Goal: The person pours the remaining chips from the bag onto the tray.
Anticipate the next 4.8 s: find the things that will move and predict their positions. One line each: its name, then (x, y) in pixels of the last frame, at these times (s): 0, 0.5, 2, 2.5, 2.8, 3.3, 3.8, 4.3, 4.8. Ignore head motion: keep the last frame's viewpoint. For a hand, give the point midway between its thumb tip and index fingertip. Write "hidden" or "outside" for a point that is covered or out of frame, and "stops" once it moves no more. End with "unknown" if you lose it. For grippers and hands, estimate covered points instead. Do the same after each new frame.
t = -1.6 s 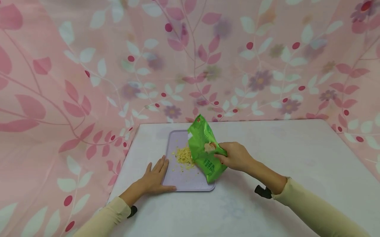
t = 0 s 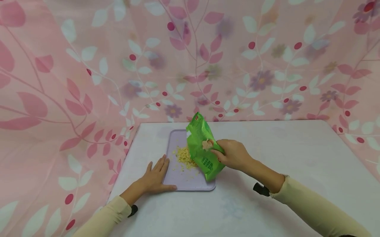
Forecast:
green chip bag: (204, 147) (205, 137) (205, 147) (207, 150) (206, 149) (205, 149) (208, 131) (207, 145) (208, 151)
right hand: (216, 153) (216, 148) (217, 152) (218, 152) (218, 152) (217, 153) (220, 142) (217, 151) (216, 149)

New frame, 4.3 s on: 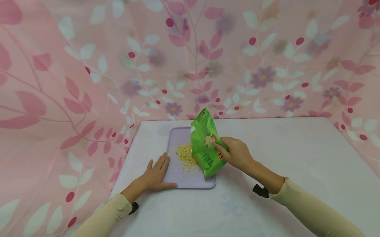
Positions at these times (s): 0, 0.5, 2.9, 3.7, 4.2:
green chip bag: (207, 143) (208, 149) (209, 130) (208, 138) hidden

